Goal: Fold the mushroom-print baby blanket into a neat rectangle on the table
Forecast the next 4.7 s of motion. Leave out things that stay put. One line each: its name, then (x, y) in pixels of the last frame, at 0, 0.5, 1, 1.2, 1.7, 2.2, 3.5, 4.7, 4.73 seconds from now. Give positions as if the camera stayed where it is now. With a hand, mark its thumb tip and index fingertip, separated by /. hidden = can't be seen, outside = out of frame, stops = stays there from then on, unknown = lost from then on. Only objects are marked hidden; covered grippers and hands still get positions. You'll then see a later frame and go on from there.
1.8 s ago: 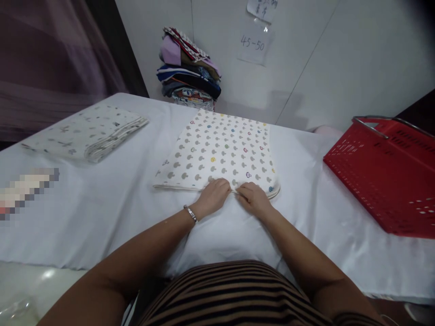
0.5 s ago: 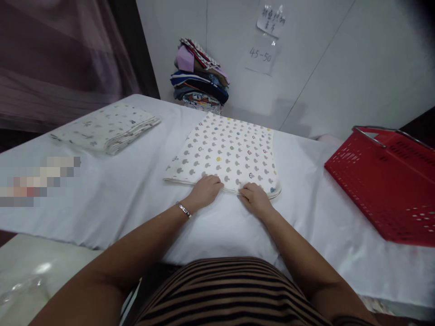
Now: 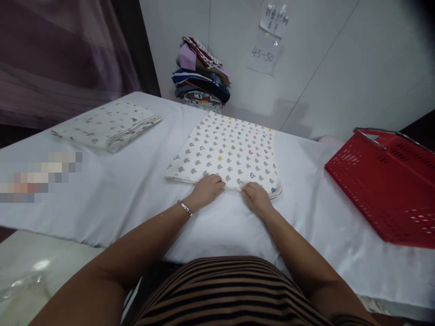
left hand: (223, 189)/(223, 189) (221, 184)/(221, 188) (225, 189)/(224, 193) (227, 190)/(224, 195) (226, 192)/(224, 195) (220, 192)/(219, 192) (211, 185)/(216, 182) (164, 176)/(168, 173) (164, 176)/(168, 173)
right hand: (243, 191)/(240, 191) (244, 191)/(240, 191) (243, 189)/(240, 191) (244, 189)/(240, 190) (238, 197)/(237, 193) (242, 194)/(239, 193) (223, 190)/(219, 187) stops

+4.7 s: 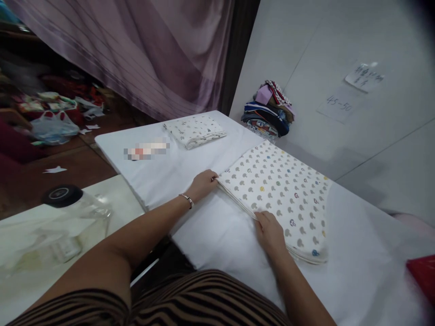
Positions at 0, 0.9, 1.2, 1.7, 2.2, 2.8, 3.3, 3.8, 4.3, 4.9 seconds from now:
left hand: (215, 180)/(218, 180) (215, 183)/(216, 177) (222, 196)/(223, 196) (229, 197)/(229, 198) (229, 193)/(227, 196) (230, 199)/(229, 200) (233, 199)/(234, 199) (225, 201)/(225, 203) (224, 201)/(228, 201) (222, 199)/(224, 195)
right hand: (258, 220)/(253, 214) (256, 220)/(250, 216) (257, 218)/(251, 214) (258, 217)/(251, 212) (256, 219)/(251, 214) (257, 219)/(252, 213) (257, 218)/(252, 213) (255, 223)/(249, 216) (241, 212)/(235, 203) (238, 210)/(232, 203)

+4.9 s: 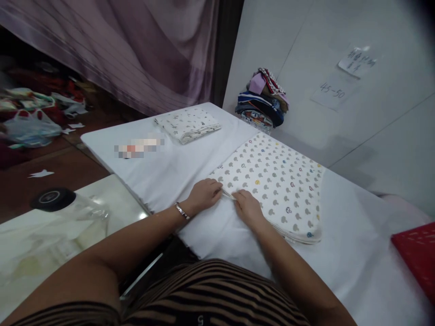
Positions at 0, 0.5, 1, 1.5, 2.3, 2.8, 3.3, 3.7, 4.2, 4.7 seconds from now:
left hand: (220, 192)/(222, 188) (216, 190)/(217, 192) (209, 184)/(213, 182) (204, 180)/(208, 179) (215, 187)/(218, 187) (233, 197)/(233, 196) (296, 229)/(294, 223) (313, 232)/(309, 236) (309, 228)/(307, 233) (315, 233)/(312, 237)
right hand: (237, 201)/(231, 195) (237, 202)/(230, 196) (238, 203)/(229, 196) (237, 203)/(229, 195) (232, 201)/(229, 197) (256, 215)/(251, 210) (323, 239)/(321, 238) (315, 237)/(315, 239) (315, 238)/(317, 240) (318, 235)/(316, 239)

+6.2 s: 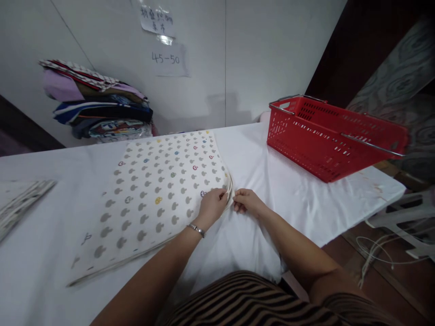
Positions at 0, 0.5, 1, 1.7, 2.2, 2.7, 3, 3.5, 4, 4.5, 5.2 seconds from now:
left hand: (227, 195)/(228, 198) (229, 197)/(231, 203) (226, 196)/(230, 199) (230, 200)/(231, 203) (231, 205)/(234, 203) (227, 205)/(231, 200) (226, 204)/(229, 201) (227, 207)/(230, 203) (230, 208)/(233, 205) (230, 208)/(235, 203) (232, 209)/(238, 203)
right hand: (233, 199)/(235, 198) (232, 196)/(235, 198) (228, 199)/(234, 198) (233, 200)/(236, 198) (231, 194)/(235, 199) (231, 194)/(235, 201) (233, 181)/(233, 185) (225, 174)/(232, 178) (230, 177)/(232, 179) (228, 181)/(234, 184) (228, 180)/(230, 176)

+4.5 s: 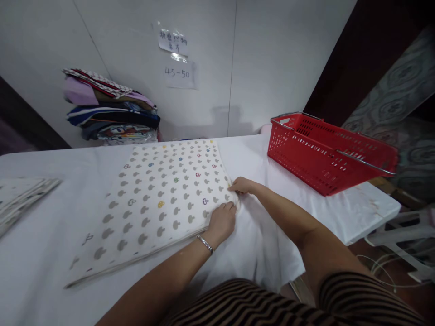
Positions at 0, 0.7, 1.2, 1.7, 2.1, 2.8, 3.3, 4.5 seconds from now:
white mushroom-print baby blanket: (166, 188) (166, 189) (167, 190) (170, 189) (169, 191) (168, 192) (169, 192) (172, 195)
left hand: (231, 216)/(236, 212) (233, 217)/(238, 212) (232, 219)/(239, 211) (233, 221)/(237, 218) (223, 232)/(229, 226) (187, 240)/(190, 240) (189, 234)/(191, 238) (185, 245)/(189, 243)
right hand: (229, 189)/(235, 193) (229, 188)/(231, 184) (220, 195)/(219, 184) (227, 196)/(224, 186) (229, 216)/(220, 209) (226, 227)/(219, 225) (221, 224)/(220, 227) (231, 229)/(220, 227)

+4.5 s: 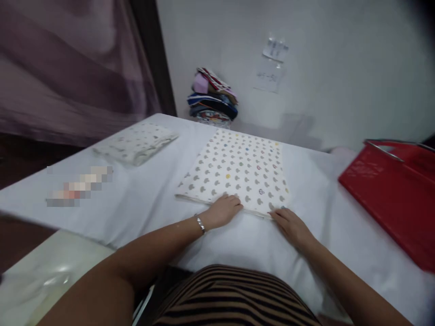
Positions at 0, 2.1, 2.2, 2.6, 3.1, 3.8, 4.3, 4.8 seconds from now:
left hand: (237, 210)/(239, 210) (176, 184)/(183, 180) unknown
right hand: (276, 221)/(267, 214) (282, 211)/(273, 199) (276, 199)/(272, 188) (268, 195)/(271, 185) (264, 189)/(268, 180) (265, 190)/(268, 180) (264, 187)/(267, 178) (272, 194)/(272, 185)

